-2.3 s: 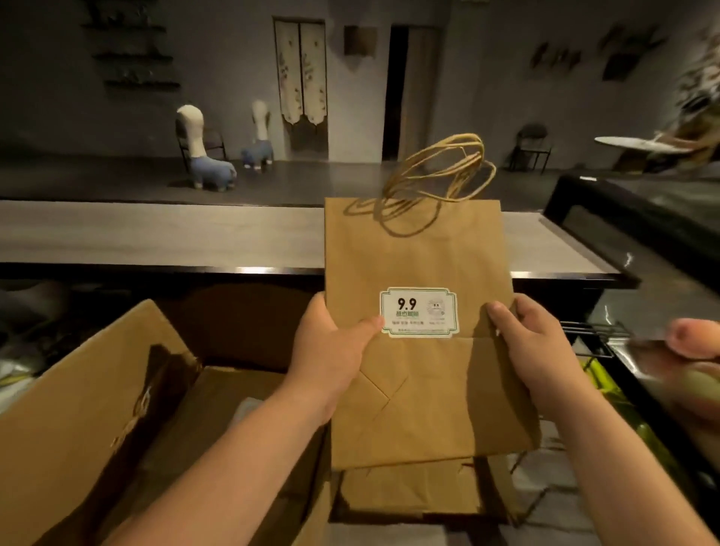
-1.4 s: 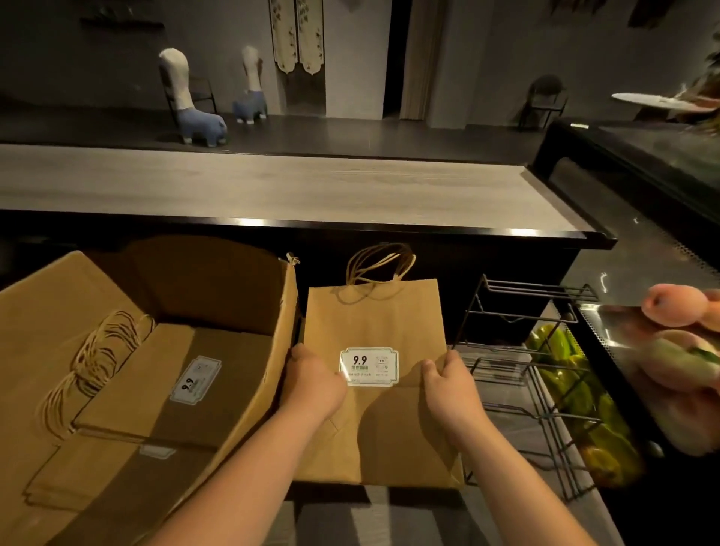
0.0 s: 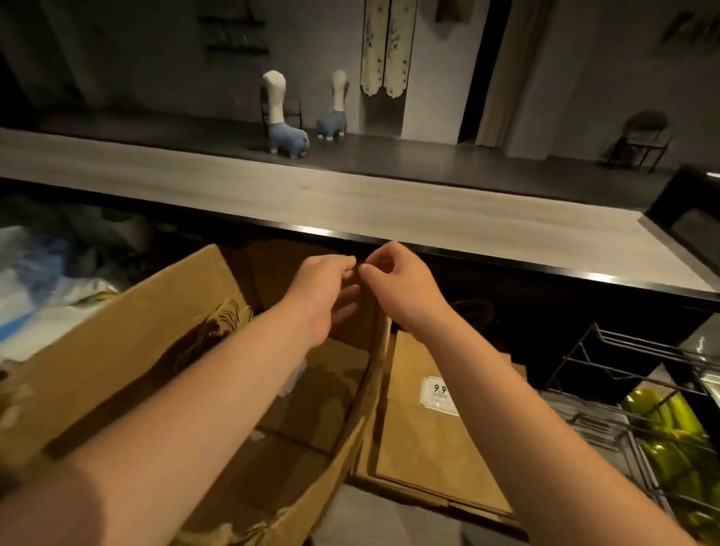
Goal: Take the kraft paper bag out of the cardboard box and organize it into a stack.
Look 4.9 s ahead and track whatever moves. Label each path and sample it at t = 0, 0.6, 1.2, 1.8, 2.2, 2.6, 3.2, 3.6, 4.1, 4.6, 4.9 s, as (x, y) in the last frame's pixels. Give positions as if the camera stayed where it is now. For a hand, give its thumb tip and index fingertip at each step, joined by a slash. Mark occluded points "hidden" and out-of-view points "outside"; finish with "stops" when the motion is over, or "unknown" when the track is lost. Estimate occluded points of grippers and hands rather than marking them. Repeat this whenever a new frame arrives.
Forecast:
bunch of kraft paper bags: (306, 388) (306, 388) (306, 388) (275, 366) (258, 334) (228, 374) (191, 375) (210, 370) (184, 364) (165, 353) (161, 370)
left hand: (360, 262)/(363, 259) (212, 358)/(210, 371) (217, 370)/(213, 375) (202, 371)/(196, 385) (236, 338)/(228, 354) (210, 340)/(225, 342) (180, 311)/(188, 318) (214, 340)/(218, 327) (186, 339)/(200, 326) (173, 321)/(179, 317) (171, 343)/(180, 332)
right hand: (364, 263)/(366, 258) (226, 399)/(247, 365) (259, 429)/(263, 379) (257, 409)/(258, 385) (259, 321)/(258, 318) (216, 347)/(211, 348) (263, 431)/(274, 370) (263, 432)/(267, 378) (257, 430)/(263, 379) (263, 431)/(269, 373) (258, 418)/(265, 394)

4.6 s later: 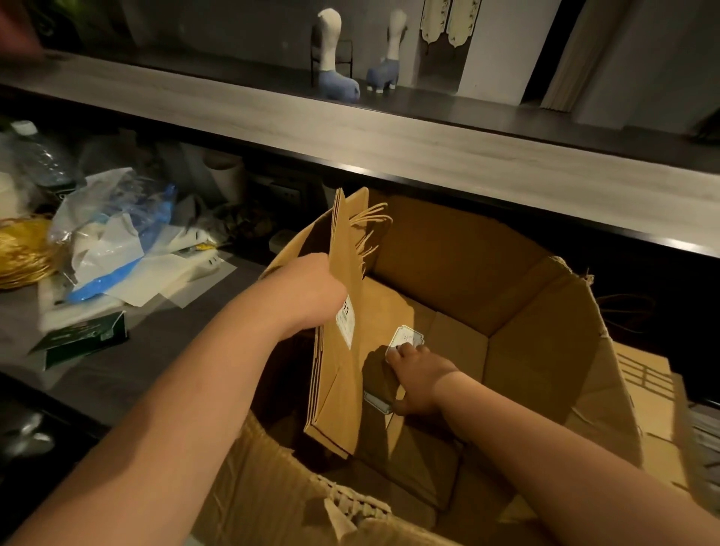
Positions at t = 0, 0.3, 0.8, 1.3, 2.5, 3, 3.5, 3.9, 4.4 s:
bunch of kraft paper bags: (341, 326) (334, 343) (327, 312) (356, 311) (375, 347) (407, 275) (410, 313) (412, 308) (600, 259)
left hand: (339, 290)/(346, 287) (334, 313)/(342, 302) (309, 289)/(318, 266) (310, 292)/(321, 283) (339, 300)/(359, 290) (344, 279)/(355, 266) (366, 326)/(356, 317) (364, 317)/(351, 315) (481, 216)/(492, 208)
right hand: (391, 407)/(387, 347) (390, 394)/(387, 368) (407, 349)/(392, 337) (474, 247)/(465, 242) (368, 319)/(413, 272) (481, 272)/(466, 252) (460, 323)/(471, 304) (477, 323)/(478, 313) outside/(687, 241)

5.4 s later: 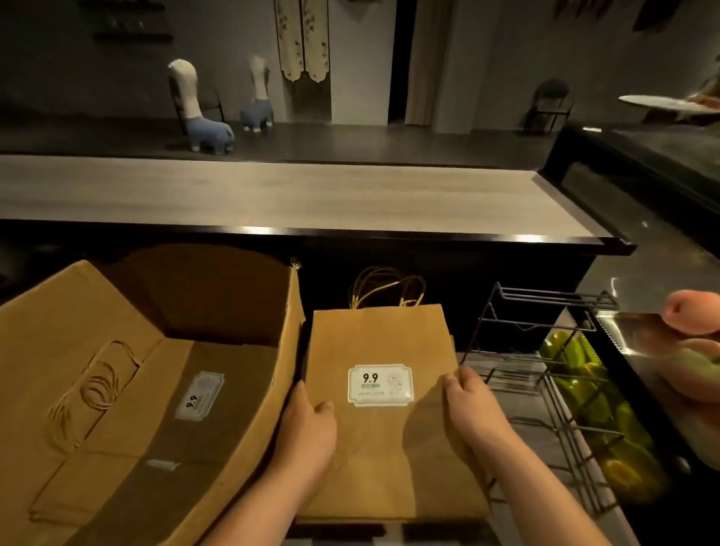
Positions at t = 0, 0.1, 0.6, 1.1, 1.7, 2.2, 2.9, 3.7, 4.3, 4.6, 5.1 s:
bunch of kraft paper bags: (385, 405) (385, 394) (381, 388) (386, 392) (348, 371) stops
bunch of kraft paper bags: (186, 400) (186, 400) (186, 400) (186, 400) (186, 400) (186, 400) (186, 400) (176, 415) (146, 389) (129, 413) (133, 351)
left hand: (325, 398)/(303, 377) (326, 378)/(300, 353) (345, 376)/(317, 350) (369, 372)/(342, 336) (156, 287)/(155, 286) (53, 414)/(68, 417) (66, 404)/(78, 405) (68, 409)/(66, 426) (52, 336)/(111, 355) (74, 377)/(98, 375) (64, 366)/(42, 355)
right hand: (449, 371)/(443, 379) (446, 358)/(440, 367) (420, 370)/(443, 357) (417, 355)/(445, 324) (164, 282)/(172, 268) (128, 440)/(150, 396) (151, 452)/(165, 438) (158, 471)/(143, 415) (89, 386)/(96, 376) (96, 387)/(141, 340) (183, 328)/(185, 301)

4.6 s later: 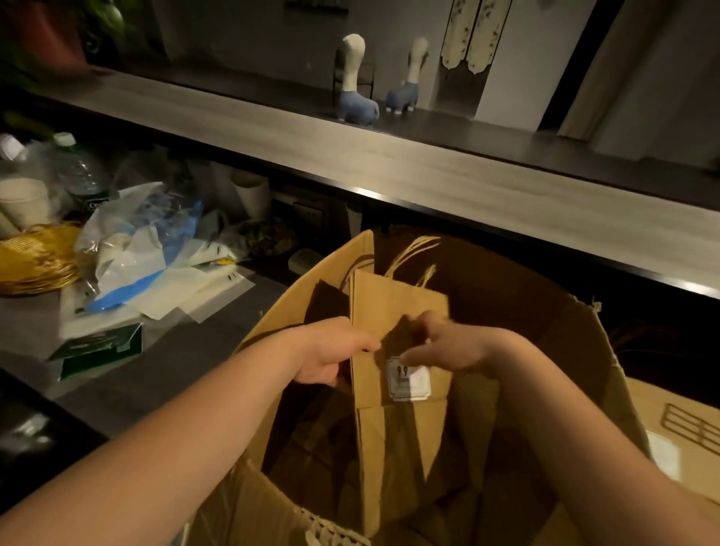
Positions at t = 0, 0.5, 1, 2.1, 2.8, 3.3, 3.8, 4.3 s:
bunch of kraft paper bags: (405, 394) (402, 331) (409, 286) (401, 267) (401, 267) (401, 260) (390, 243) (358, 268)
bunch of kraft paper bags: (387, 457) (387, 457) (387, 457) (387, 447) (379, 457) (381, 461) (436, 367) (448, 276)
left hand: (385, 348)/(394, 350) (369, 331)/(358, 316) (359, 278)/(365, 283) (353, 262)/(356, 260) (352, 262)/(355, 260) (344, 256)/(336, 239) (342, 250)/(340, 241) (356, 263)/(362, 248)
right hand: (394, 362)/(409, 323) (453, 326)/(450, 297) (421, 398)/(438, 374) (408, 422)/(423, 380) (399, 430)/(419, 373) (407, 425)/(396, 404) (505, 370)/(486, 356) (484, 308)/(477, 287)

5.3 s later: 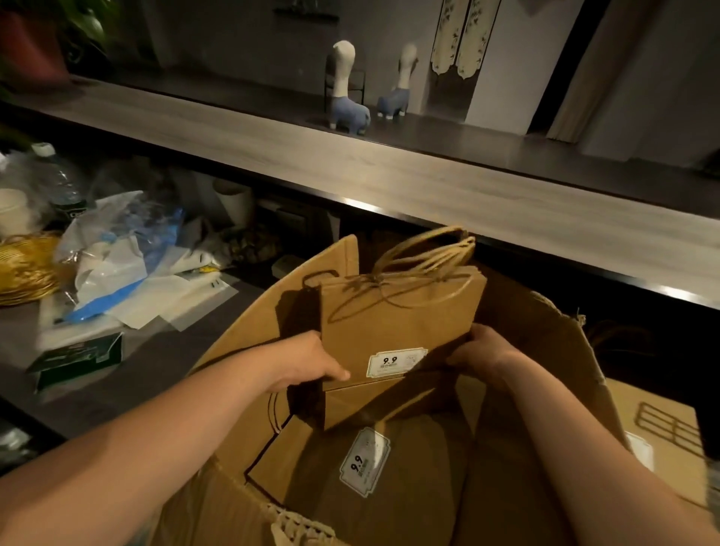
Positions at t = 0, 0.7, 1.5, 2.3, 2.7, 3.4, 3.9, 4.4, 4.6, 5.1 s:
bunch of kraft paper bags: (394, 349) (391, 327) outside (692, 514) (658, 481) (666, 487) (658, 468) stops
bunch of kraft paper bags: (396, 355) (391, 327) outside (692, 514) (658, 481) (666, 487) (658, 468) stops
left hand: (357, 376)/(346, 351) (344, 323)/(339, 292) (672, 339)/(674, 314) (595, 458)/(548, 384) (585, 444)/(552, 383) (596, 447)/(567, 376) (647, 327)/(622, 294) (354, 364)/(348, 363) (320, 389)/(309, 401) (343, 373)/(329, 382)
right hand: (449, 364)/(441, 339) (438, 331)/(436, 312) outside outside (673, 466)/(710, 463) (664, 456)/outside (667, 316)/(654, 313) (386, 359)/(388, 342) (397, 433)/(399, 425) (374, 454)/(392, 400)

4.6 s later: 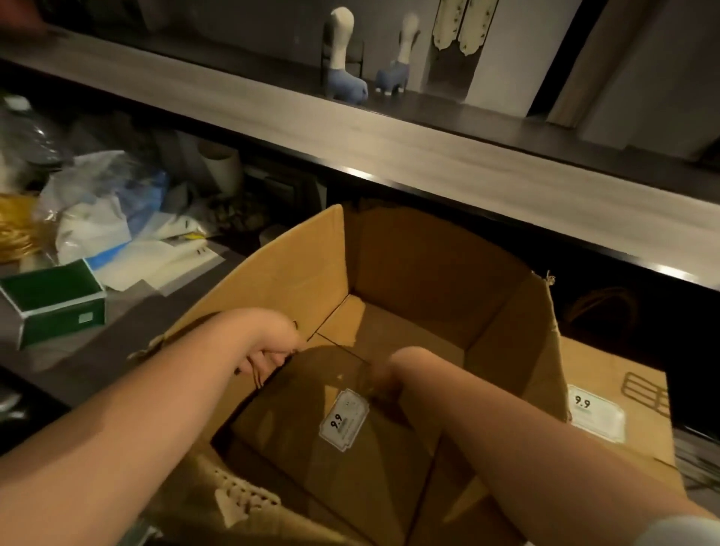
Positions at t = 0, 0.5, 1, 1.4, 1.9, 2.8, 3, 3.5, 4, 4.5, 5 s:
kraft paper bag with white label: (340, 430) (340, 430) (371, 372) (569, 230) (694, 427) (609, 437) (605, 436) (614, 437) (619, 436) (660, 455) outside
left hand: (301, 350)/(290, 362) (325, 337)/(311, 345) (348, 373)/(310, 402) (450, 257)/(457, 243) (686, 432)/(597, 317) (564, 423)/(515, 362) (560, 422)/(518, 366) (575, 416)/(545, 377) (571, 413)/(560, 394) (585, 430)/(539, 369) (663, 410)/(679, 412)
right hand: (376, 395)/(379, 389) (353, 415)/(373, 366) (397, 336)/(388, 314) (648, 235)/(642, 205) (704, 424)/(710, 406) (616, 431)/(684, 419) (610, 423)/(681, 413) (627, 415)/(685, 412) (646, 414)/(682, 408) (708, 445)/(709, 435) outside

